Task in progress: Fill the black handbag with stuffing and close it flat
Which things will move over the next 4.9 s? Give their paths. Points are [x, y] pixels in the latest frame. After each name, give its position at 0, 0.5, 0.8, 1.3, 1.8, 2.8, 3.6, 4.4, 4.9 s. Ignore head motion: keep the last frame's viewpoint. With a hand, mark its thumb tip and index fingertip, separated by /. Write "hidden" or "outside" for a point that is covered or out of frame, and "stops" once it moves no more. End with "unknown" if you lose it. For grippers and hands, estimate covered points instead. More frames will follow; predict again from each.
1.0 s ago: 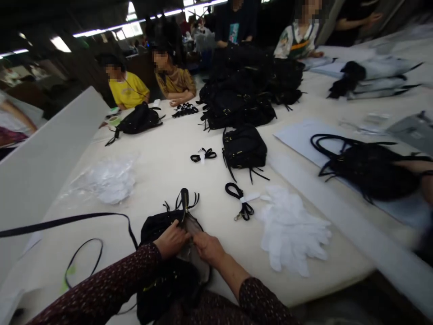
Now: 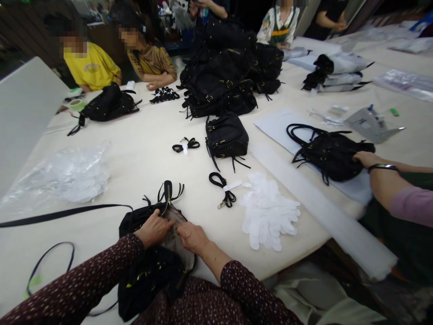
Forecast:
black handbag with beige lining: [154, 257] [153, 258] [156, 256] [151, 242] [153, 251] [147, 262] [146, 251] [150, 231] [159, 222]
left hand: [165, 227]/[172, 224] [162, 227]/[159, 234] [162, 228]/[161, 234] [160, 227]/[161, 226] [158, 228]/[159, 228] [157, 257]/[160, 254] [159, 260]/[163, 251] unknown
right hand: [182, 234]/[180, 235] [179, 232]/[178, 233] [177, 225]/[176, 228] [164, 226]/[163, 236] [168, 225]/[164, 230] [166, 254]/[165, 246] [165, 250]/[166, 249] [176, 221]/[175, 221] [182, 227]/[180, 224]

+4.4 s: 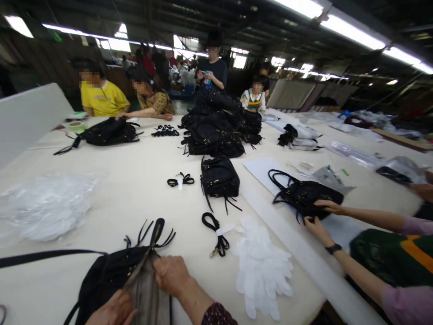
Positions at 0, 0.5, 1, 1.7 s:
black handbag with beige lining: [125, 289] [138, 275] [137, 281] [129, 295]
right hand: [160, 274]/[159, 273] [166, 283]/[163, 278] [176, 270]/[171, 267] [171, 256]/[167, 254]

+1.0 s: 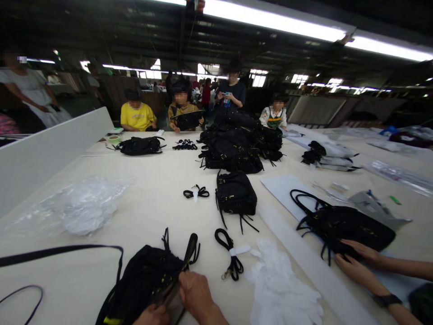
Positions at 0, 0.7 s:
black handbag with beige lining: [147, 287] [139, 299]
left hand: outside [167, 271]/[169, 263]
right hand: [185, 284]/[180, 280] [181, 267]/[177, 265]

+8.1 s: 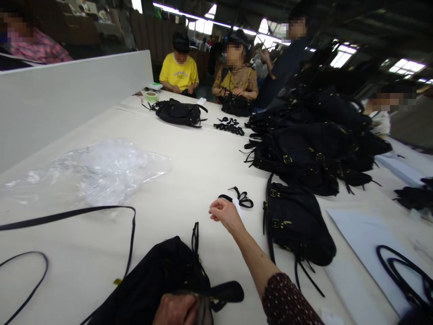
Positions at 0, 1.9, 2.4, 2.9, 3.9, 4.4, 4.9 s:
black handbag with beige lining: [166, 289] [168, 300] [167, 281] outside outside stops
left hand: [192, 300]/[197, 307] [203, 320]/[203, 319] [200, 312]/[199, 310] [194, 301]/[191, 307] [191, 307]/[186, 310] [189, 306]/[186, 309] [187, 306]/[186, 309]
right hand: [212, 210]/[211, 209] outside unknown

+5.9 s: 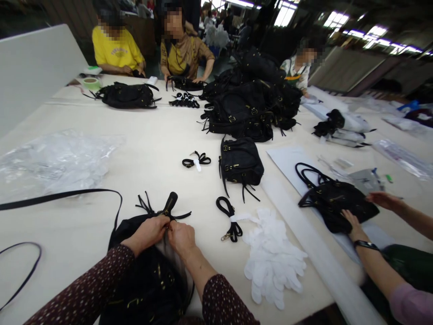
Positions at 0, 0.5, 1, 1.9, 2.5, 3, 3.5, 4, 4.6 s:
black handbag with beige lining: [149, 271] [149, 274] [148, 272] [155, 252] [161, 246] [165, 242] [152, 268] [151, 278] [152, 274]
coiled black strap with white wrap and metal clasps: [230, 219] [230, 219] [230, 219] [230, 219] [230, 219] [225, 219] [159, 229] [149, 257] [153, 267]
left hand: [164, 227]/[168, 228] [164, 226]/[168, 227] [165, 229]/[166, 229] [169, 245]/[166, 251] [225, 213]/[227, 212] [221, 212]/[222, 216] [151, 240]/[150, 240] [153, 266]/[160, 254] [154, 249]/[154, 248]
right hand: [171, 229]/[171, 229] [173, 229]/[172, 229] [181, 239]/[176, 233] [175, 249]/[172, 243] unknown

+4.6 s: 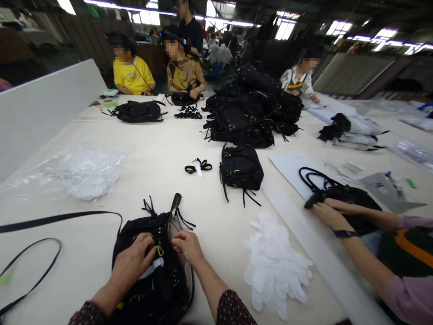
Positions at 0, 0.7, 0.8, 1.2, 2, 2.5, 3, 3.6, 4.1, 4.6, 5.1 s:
black handbag with beige lining: [152, 269] [154, 264] [154, 265] [153, 265] [153, 245] [153, 244] [152, 269] [152, 268] [153, 263] stops
coiled black strap with white wrap and metal clasps: [153, 262] [154, 261] [154, 262] [155, 258] [161, 253] [162, 256] [154, 264] [155, 264] [157, 258] stops
left hand: [154, 246]/[155, 245] [162, 234]/[163, 234] [162, 235]/[163, 234] [164, 235]/[168, 233] [170, 237]/[170, 238] [165, 238]/[167, 234] [159, 238]/[164, 235] [165, 240]/[168, 239] [169, 221]/[170, 223] [172, 220]/[170, 226] [169, 229]/[168, 230]
right hand: [173, 240]/[172, 239] [172, 241]/[169, 240] [172, 241]/[169, 241] [173, 239]/[168, 241] [176, 244]/[174, 245] [173, 243]/[173, 242] [168, 243]/[170, 243] [170, 245]/[171, 243] [180, 232]/[178, 229] [179, 224]/[177, 223] [173, 228]/[171, 226]

